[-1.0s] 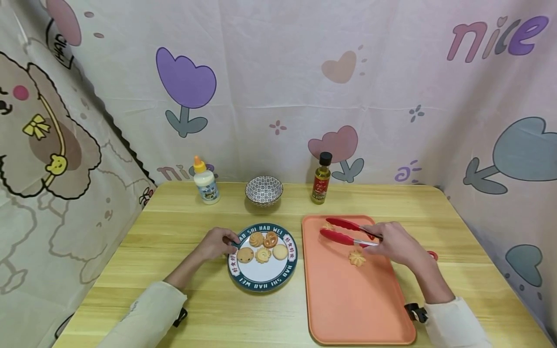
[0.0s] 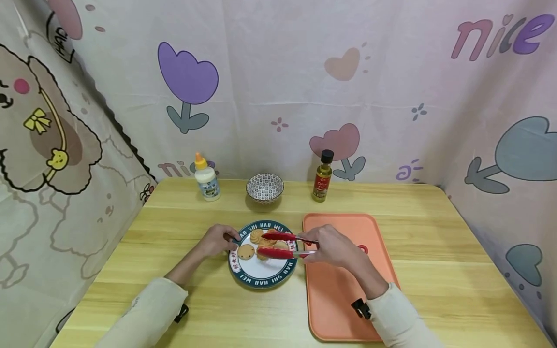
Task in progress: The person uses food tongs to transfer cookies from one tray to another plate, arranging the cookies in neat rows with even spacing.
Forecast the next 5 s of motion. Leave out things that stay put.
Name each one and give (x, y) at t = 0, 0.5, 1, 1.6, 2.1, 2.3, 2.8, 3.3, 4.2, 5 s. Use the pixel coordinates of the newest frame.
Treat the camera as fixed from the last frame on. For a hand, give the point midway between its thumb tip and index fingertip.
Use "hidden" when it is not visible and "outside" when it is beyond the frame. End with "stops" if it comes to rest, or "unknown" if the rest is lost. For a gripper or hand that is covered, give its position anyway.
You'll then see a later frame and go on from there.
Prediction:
red-tipped food tongs: (296, 246) (283, 261) (284, 263) (316, 259) (359, 252) (369, 255) (390, 264) (393, 264) (371, 252) (321, 252)
golden flower-shaped cookie: (265, 243) (253, 263) (255, 267) stops
golden flower-shaped cookie: (358, 257) (358, 257) (358, 257) (358, 257) (358, 257) (358, 257) (358, 257) (358, 255) (338, 245) (288, 249)
right hand: (296, 252) (283, 266) (284, 267) (318, 264) (360, 258) (372, 262) (392, 272) (396, 274) (373, 260) (322, 259)

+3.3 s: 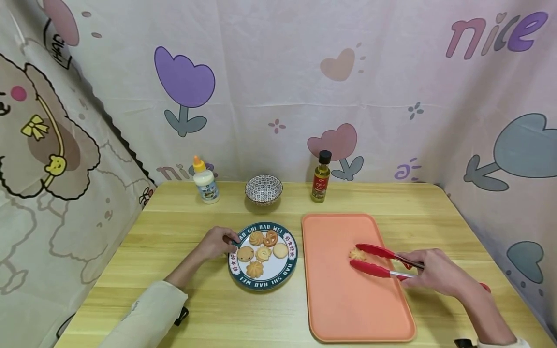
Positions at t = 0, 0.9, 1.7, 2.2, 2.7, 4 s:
red-tipped food tongs: (393, 264) (370, 252) (321, 253) (306, 260) (306, 264) (387, 233)
golden flower-shaped cookie: (357, 255) (337, 245) (287, 251) (275, 260) (273, 266) (273, 266)
right hand: (396, 274) (373, 260) (322, 259) (307, 267) (306, 269) (383, 237)

